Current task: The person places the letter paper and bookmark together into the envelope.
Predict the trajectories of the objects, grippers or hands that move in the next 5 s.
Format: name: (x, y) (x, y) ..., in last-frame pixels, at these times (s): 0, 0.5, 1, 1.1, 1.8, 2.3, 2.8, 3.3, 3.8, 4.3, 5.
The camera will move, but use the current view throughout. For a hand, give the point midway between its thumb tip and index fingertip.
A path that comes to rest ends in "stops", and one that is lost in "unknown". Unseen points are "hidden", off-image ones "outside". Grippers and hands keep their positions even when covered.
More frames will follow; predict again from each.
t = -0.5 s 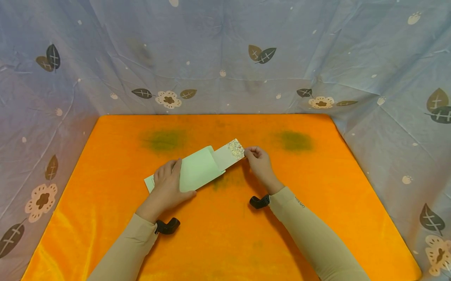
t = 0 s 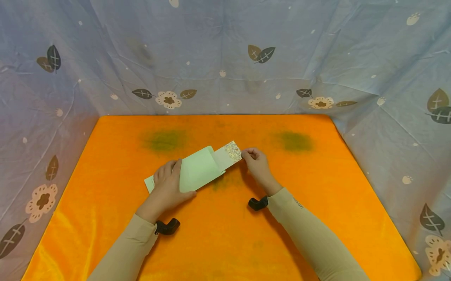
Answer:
floral paper bookmark: (227, 155) (226, 157) (224, 158) (224, 158) (222, 159) (221, 159) (219, 160) (217, 161) (216, 161) hidden hidden
right hand: (243, 153) (241, 155) (238, 156) (237, 157) (233, 159) (230, 160) (228, 163) (225, 165) (222, 167) stops

